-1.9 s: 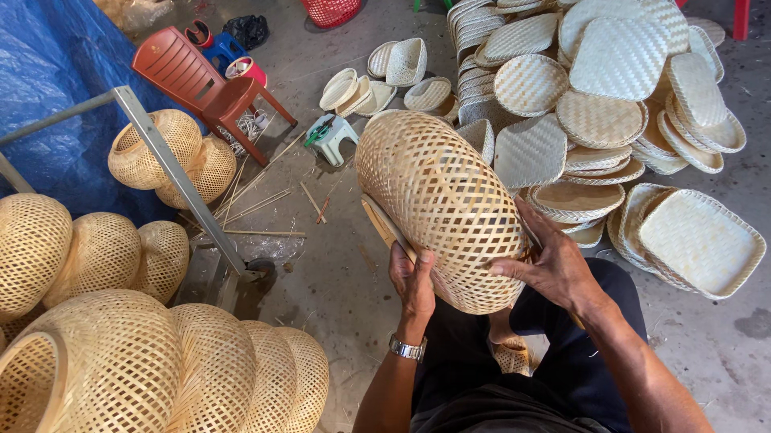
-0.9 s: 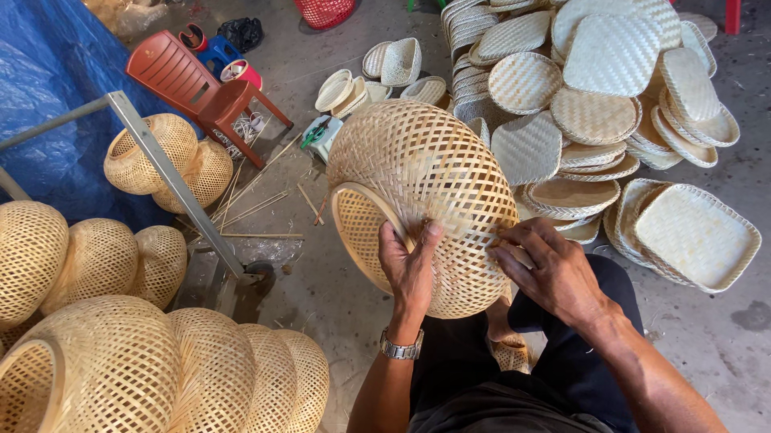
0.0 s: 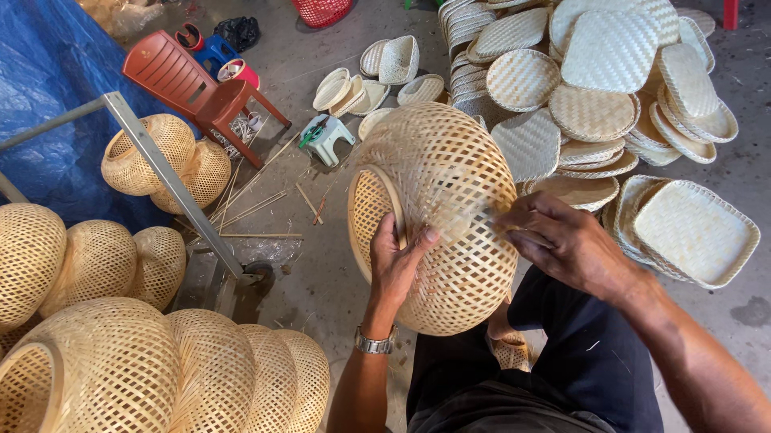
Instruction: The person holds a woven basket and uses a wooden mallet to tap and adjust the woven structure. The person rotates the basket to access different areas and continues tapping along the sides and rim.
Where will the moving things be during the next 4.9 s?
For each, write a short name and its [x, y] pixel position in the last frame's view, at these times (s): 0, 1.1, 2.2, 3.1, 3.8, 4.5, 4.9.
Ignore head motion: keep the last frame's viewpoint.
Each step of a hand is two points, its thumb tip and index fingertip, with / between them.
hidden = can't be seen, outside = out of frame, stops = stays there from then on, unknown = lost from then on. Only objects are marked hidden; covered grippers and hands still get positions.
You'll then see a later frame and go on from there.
round woven bamboo basket: [434, 216] [441, 238] [432, 163] [433, 202] [453, 227] [450, 221] [455, 215]
wooden-handled knife: [552, 243] [557, 248] [577, 337] [532, 250] [552, 245] [572, 230] [567, 245]
left hand: [434, 232]/[421, 211] [441, 236]/[434, 217] [353, 149]/[371, 142] [414, 236]/[408, 216] [439, 230]/[432, 206] [434, 228]/[425, 204] [433, 235]/[422, 207]
right hand: [517, 250]/[501, 225] [518, 280]/[488, 231] [571, 299]/[547, 301] [481, 250]/[499, 187] [506, 267]/[493, 222] [520, 236]/[521, 201] [515, 230]/[531, 186]

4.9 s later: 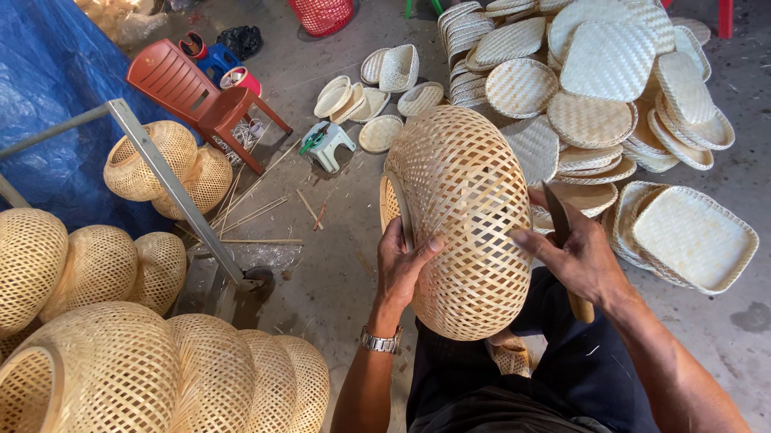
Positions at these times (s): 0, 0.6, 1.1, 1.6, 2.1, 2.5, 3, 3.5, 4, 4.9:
round woven bamboo basket: [458, 221] [448, 202] [448, 206] [446, 221] [438, 220] [440, 215] [439, 218] [432, 210] [433, 216] [425, 198]
wooden-handled knife: [569, 253] [553, 262] [549, 263] [544, 273] [544, 275] [530, 270] [526, 272] [522, 250] [527, 260] [539, 253]
left hand: [437, 241]/[426, 214] [437, 247]/[418, 217] [436, 250]/[418, 222] [410, 245]/[411, 243] [382, 219]/[393, 219] [381, 221]/[395, 215] [379, 227]/[393, 217] [400, 241]/[400, 226] [376, 238]/[395, 229] [411, 232]/[397, 218]
right hand: [517, 237]/[533, 193] [503, 266]/[509, 241] [496, 267]/[506, 245] [493, 269]/[515, 206] [499, 265]/[507, 236] [483, 275]/[487, 251] [481, 272]/[481, 236] [481, 260]/[485, 232] [482, 273]/[488, 246] [494, 252]/[500, 232]

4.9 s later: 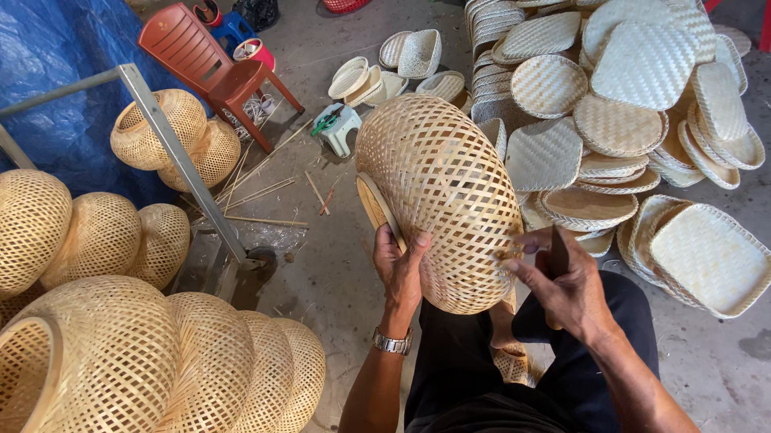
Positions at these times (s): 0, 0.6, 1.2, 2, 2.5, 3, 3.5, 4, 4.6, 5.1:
round woven bamboo basket: [440, 202] [453, 220] [467, 238] [475, 243] [476, 240] [476, 241] [453, 209] [457, 232] [473, 244] [476, 246]
wooden-handled knife: [558, 271] [566, 253] [560, 261] [620, 277] [577, 312] [573, 322] [581, 332] [573, 271] [572, 260] [567, 269]
left hand: [423, 238]/[408, 220] [430, 246]/[420, 222] [437, 248]/[431, 231] [451, 262]/[442, 236] [419, 255]/[428, 240] [432, 205]/[434, 203] [419, 200]/[414, 185] [430, 204]/[428, 193] [448, 201]/[451, 191] [451, 204]/[456, 195]
right hand: [509, 265]/[517, 245] [529, 253]/[524, 227] [536, 275]/[498, 236] [558, 267]/[580, 227] [524, 309]/[556, 243] [528, 315]/[559, 254] [552, 296]/[545, 292] [538, 270]/[522, 243] [532, 287]/[495, 234] [534, 291]/[500, 247]

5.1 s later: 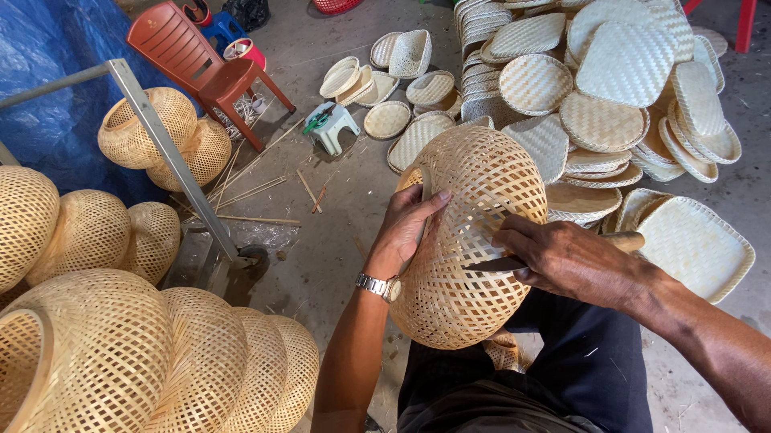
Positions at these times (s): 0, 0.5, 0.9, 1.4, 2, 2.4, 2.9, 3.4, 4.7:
round woven bamboo basket: [467, 235] [458, 212] [459, 207] [460, 214] [451, 212] [454, 213] [457, 220] [461, 215] [351, 233]
wooden-handled knife: [554, 254] [586, 271] [558, 267] [554, 267] [558, 284] [555, 285] [581, 281] [557, 277] [567, 353]
left hand: [443, 195]/[448, 187] [420, 195]/[422, 186] [417, 203]/[416, 184] [419, 214]/[416, 192] [404, 213]/[405, 198] [408, 216]/[408, 196] [408, 214]/[409, 196] [421, 229]/[416, 205] [292, 232]/[303, 222]
right hand: [523, 277]/[491, 235] [550, 248]/[550, 239] [516, 259]/[523, 239] [508, 263]/[519, 248] [535, 276]/[534, 237] [524, 286]/[520, 231] [555, 264]/[553, 222] [520, 272]/[520, 244] [558, 304]/[544, 302]

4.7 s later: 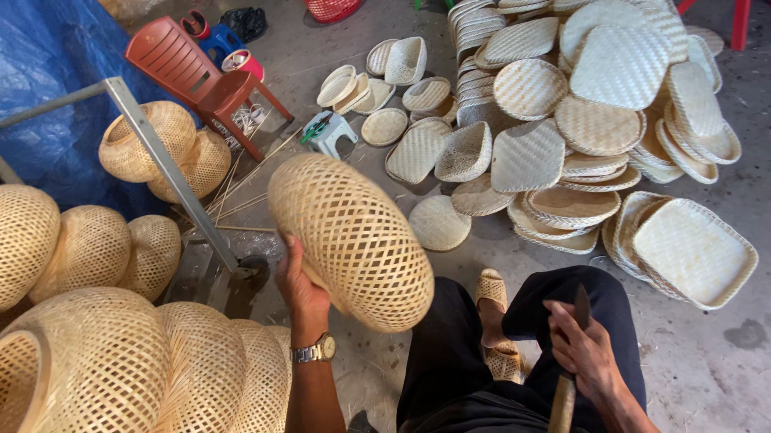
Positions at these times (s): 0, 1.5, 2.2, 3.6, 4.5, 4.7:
round woven bamboo basket: [351, 241] [437, 207] [438, 229] [435, 214] [441, 223] [445, 225]
wooden-handled knife: [571, 358] [529, 278] [528, 283] [542, 280] [535, 289] [529, 285]
left hand: [291, 242]/[302, 230] [378, 210]/[387, 209] [386, 229]/[390, 219] [374, 226]/[384, 214] [398, 239]/[398, 219] [409, 245]/[404, 222]
right hand: [561, 309]/[547, 307] [482, 283]/[498, 251] [484, 291]/[491, 252] [506, 274]/[504, 257] [495, 286]/[497, 261] [492, 281]/[498, 256]

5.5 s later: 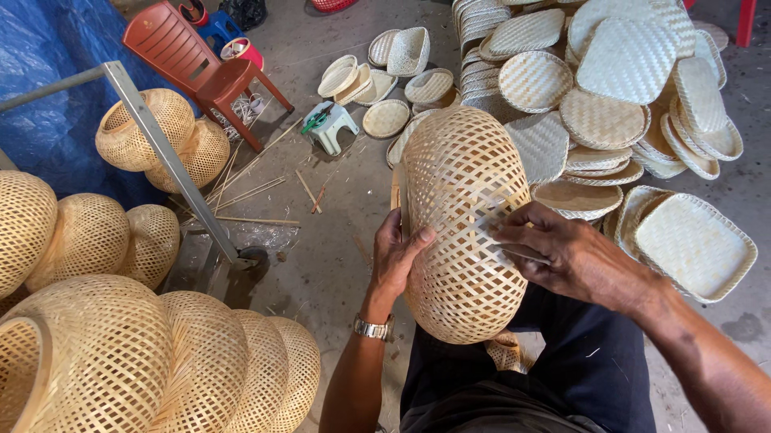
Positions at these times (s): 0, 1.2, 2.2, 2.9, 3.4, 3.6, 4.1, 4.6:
round woven bamboo basket: [461, 224] [463, 215] [450, 212] [463, 225] [464, 218] [463, 218] [457, 210] [454, 210]
wooden-handled knife: [545, 257] [576, 239] [553, 264] [546, 250] [555, 251] [551, 250] [558, 278] [564, 273]
left hand: [428, 231]/[422, 209] [429, 221]/[425, 201] [434, 237]/[418, 207] [416, 222]/[420, 226] [441, 242]/[431, 217] [440, 241]/[430, 220] [422, 247]/[420, 238] [426, 226]/[416, 205]
right hand: [518, 269]/[491, 232] [533, 254]/[522, 230] [516, 262]/[512, 240] [509, 261]/[498, 235] [509, 272]/[495, 225] [509, 274]/[494, 232] [498, 276]/[531, 197] [510, 265]/[535, 218]

